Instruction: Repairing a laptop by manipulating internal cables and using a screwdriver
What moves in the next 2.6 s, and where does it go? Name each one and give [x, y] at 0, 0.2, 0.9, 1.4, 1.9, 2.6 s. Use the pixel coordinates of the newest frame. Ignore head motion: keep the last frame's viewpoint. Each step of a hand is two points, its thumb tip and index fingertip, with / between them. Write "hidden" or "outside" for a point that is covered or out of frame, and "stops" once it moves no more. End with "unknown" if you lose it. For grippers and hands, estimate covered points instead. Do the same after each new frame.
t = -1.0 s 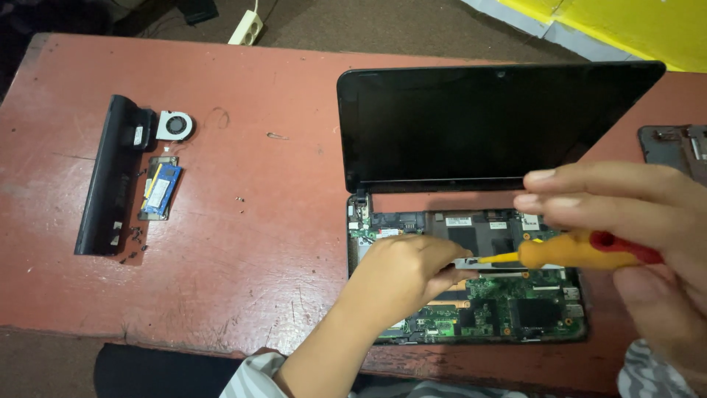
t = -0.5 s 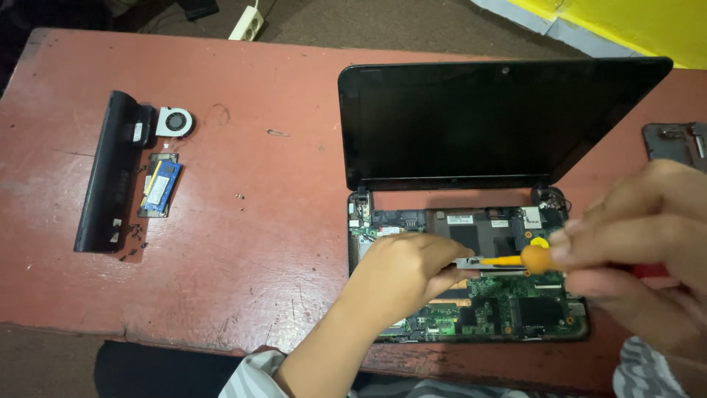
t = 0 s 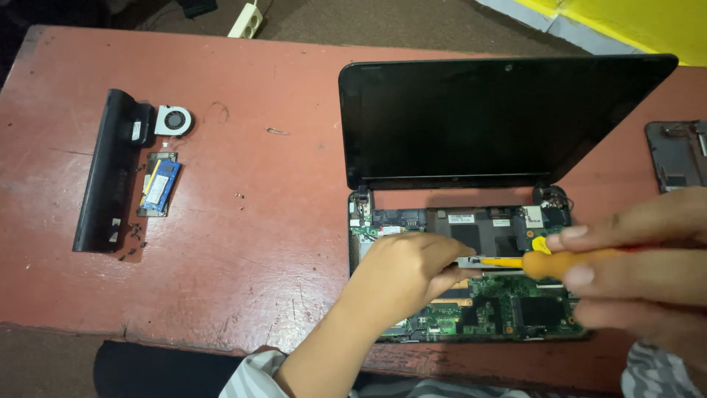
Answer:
right hand: [589, 308]/[570, 270] [612, 287]/[569, 245] [600, 299]/[571, 240] [602, 288]/[580, 252] [619, 229]/[578, 190] [626, 309]/[579, 252]

